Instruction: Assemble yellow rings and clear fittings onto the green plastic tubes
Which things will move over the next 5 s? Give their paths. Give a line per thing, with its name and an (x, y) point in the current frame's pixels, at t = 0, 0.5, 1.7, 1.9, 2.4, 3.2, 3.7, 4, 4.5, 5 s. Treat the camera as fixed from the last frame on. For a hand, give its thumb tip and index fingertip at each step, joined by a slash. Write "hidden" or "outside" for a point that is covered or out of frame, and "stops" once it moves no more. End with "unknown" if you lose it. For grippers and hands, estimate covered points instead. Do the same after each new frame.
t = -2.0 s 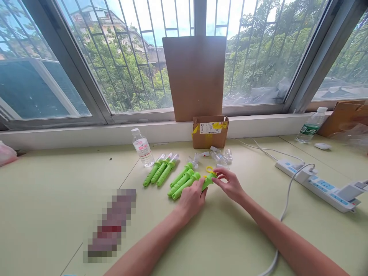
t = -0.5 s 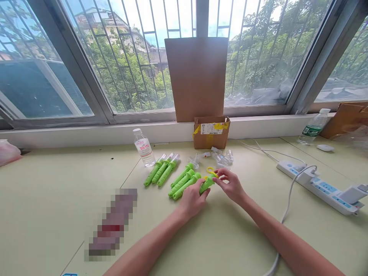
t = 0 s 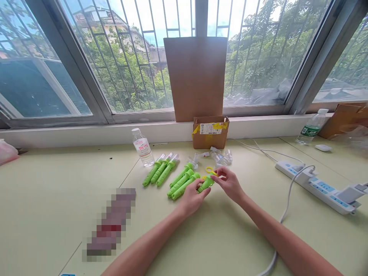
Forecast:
right hand: (213, 176)/(218, 177) (213, 177)/(218, 178) (211, 182)/(218, 178) (211, 181)/(219, 178) (211, 182)/(215, 176) (210, 182)/(215, 177) (210, 181)/(215, 177) (209, 182)/(214, 176) stops

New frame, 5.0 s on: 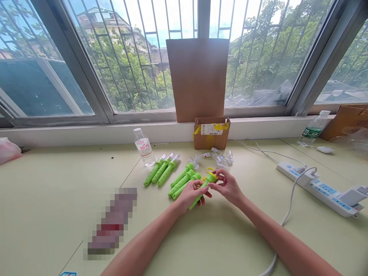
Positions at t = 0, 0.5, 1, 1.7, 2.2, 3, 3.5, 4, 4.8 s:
left hand: (210, 186)/(207, 189) (208, 186)/(207, 190) (213, 194)/(207, 190) (211, 190)/(203, 188) (211, 189)/(206, 189) (210, 186)/(211, 188) (212, 191)/(205, 188) (210, 186)/(207, 190) (209, 186)/(205, 186)

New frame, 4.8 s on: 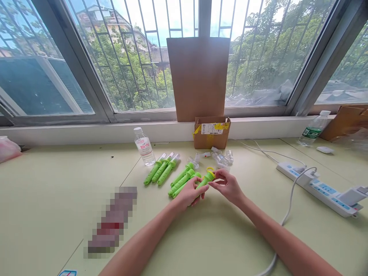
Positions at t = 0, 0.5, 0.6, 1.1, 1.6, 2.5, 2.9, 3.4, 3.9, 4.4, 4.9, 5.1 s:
left hand: (209, 185)/(206, 185) (209, 184)/(207, 188) (208, 184)/(209, 188) (207, 182)/(208, 188) (210, 184)/(211, 193) (210, 186)/(205, 188) (209, 183)/(211, 188) (210, 186)/(206, 186) (210, 185)/(206, 189) stops

